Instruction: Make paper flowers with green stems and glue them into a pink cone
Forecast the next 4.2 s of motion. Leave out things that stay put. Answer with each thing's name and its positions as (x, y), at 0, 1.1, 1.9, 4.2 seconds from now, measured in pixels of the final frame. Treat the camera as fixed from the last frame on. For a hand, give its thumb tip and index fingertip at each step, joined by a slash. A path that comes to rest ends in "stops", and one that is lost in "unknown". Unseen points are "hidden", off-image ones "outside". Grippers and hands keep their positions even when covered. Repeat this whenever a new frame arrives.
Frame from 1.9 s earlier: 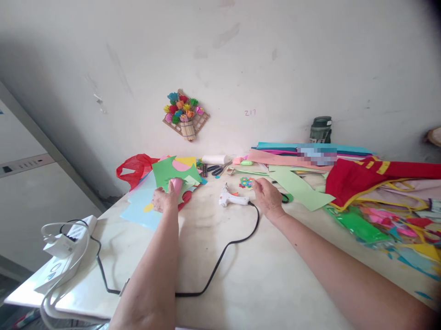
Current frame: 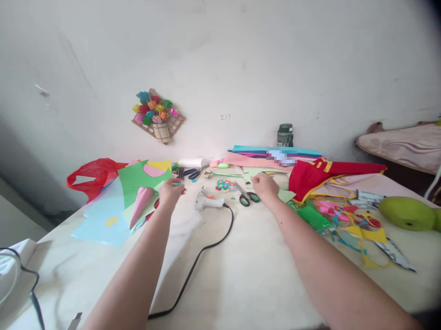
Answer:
white hot glue gun: (207, 202) (202, 198) (193, 200) (188, 193)
black-handled scissors: (246, 195) (254, 182) (253, 192) (259, 200)
light green paper sheet: (281, 192) (281, 192) (281, 192) (277, 179)
left hand: (183, 186)/(180, 181) (199, 203)/(196, 187) (220, 211)/(219, 199) (235, 197)/(232, 195)
right hand: (254, 178)/(253, 182) (251, 185)/(249, 173) (251, 195)/(247, 193) (262, 183)/(262, 181)

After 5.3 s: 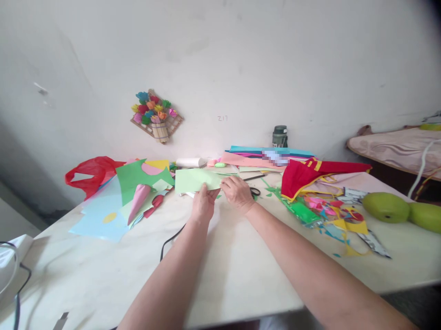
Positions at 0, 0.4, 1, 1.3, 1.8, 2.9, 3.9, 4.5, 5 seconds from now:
light green paper sheet: (201, 181) (204, 176) (227, 176) (233, 176) (238, 174) (205, 177) (232, 199) (227, 200) (219, 198)
left hand: (208, 183)/(210, 179) (205, 180)/(207, 175) (217, 194)/(213, 192) (199, 198)/(203, 199) (185, 204)/(193, 198) (196, 185)/(193, 172) (222, 212)/(226, 204) (225, 211)/(225, 201) (210, 209)/(210, 211)
right hand: (223, 187)/(221, 188) (240, 175)/(234, 173) (243, 177)/(244, 176) (247, 176)/(248, 174) (249, 173)/(250, 171) (206, 202)/(199, 203) (244, 180)/(246, 184) (231, 207)/(231, 199) (234, 203)/(229, 204)

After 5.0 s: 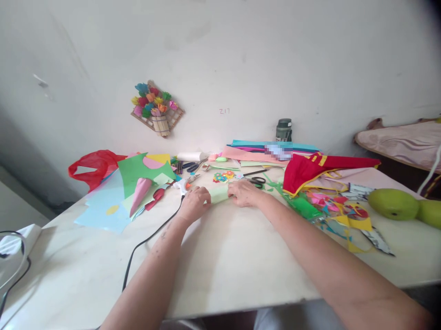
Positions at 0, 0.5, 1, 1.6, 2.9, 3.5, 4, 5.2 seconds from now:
left hand: (210, 203)/(210, 205) (204, 201)/(206, 204) (207, 202)/(206, 203) (208, 203)/(206, 203) (200, 207)/(199, 206) (199, 205)/(197, 207) (199, 207)/(197, 209) (202, 206)/(199, 202)
right hand: (234, 198)/(229, 199) (242, 198)/(241, 199) (246, 200)/(247, 198) (231, 204)/(229, 200) (209, 205)/(211, 205) (208, 205)/(208, 205) stops

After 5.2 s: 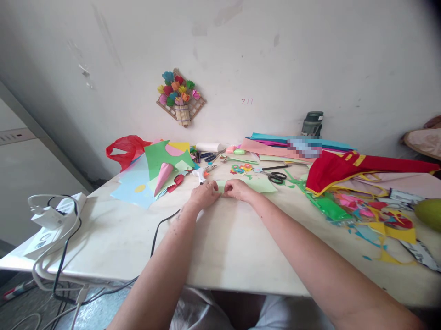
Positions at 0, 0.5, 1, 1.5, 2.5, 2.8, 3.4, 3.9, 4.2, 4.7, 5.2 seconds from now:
light green paper sheet: (245, 184) (241, 185) (241, 185) (232, 186) stops
left hand: (219, 193)/(216, 190) (219, 193)/(217, 178) (222, 191)/(221, 178) (222, 192)/(221, 179) (227, 192)/(230, 183) (227, 192)/(230, 184) (230, 194)/(229, 195) (231, 193)/(228, 196) (231, 194)/(228, 196) (231, 193)/(226, 196) (231, 194)/(227, 189)
right hand: (223, 196)/(224, 194) (223, 196)/(229, 183) (224, 194)/(227, 177) (233, 195)/(235, 193) (238, 197)/(237, 195) stops

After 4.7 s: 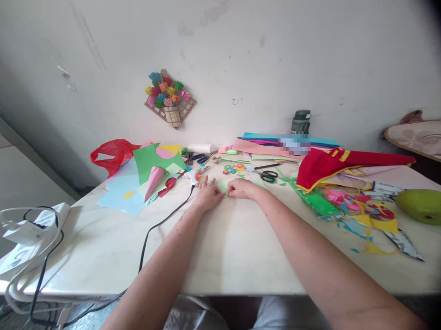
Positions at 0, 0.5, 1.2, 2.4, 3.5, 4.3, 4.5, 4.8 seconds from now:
left hand: (224, 195)/(219, 198) (224, 196)/(220, 191) (222, 188)/(221, 184) (237, 202)/(224, 191) (242, 203)/(238, 192) (242, 203)/(241, 192) stops
right hand: (231, 196)/(230, 196) (231, 195)/(229, 195) (230, 196)/(229, 195) (235, 194)/(234, 194) (244, 194)/(244, 192) (251, 194)/(250, 194) stops

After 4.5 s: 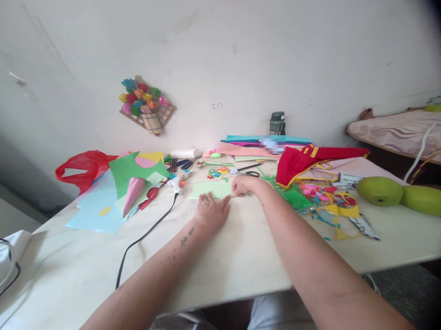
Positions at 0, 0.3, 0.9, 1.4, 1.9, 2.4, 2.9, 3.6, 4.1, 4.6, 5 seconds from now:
left hand: (228, 206)/(228, 196) (228, 206)/(227, 196) (218, 204)/(211, 195) (238, 206)/(232, 194) (237, 207)/(231, 194) (238, 207)/(236, 195) stops
right hand: (235, 197)/(234, 197) (235, 197)/(235, 197) (235, 197)/(235, 197) (236, 197)/(234, 197) (241, 197)/(239, 195) (241, 197)/(241, 196) (246, 197)/(246, 195) (252, 195)/(251, 194) (251, 198)/(248, 196) stops

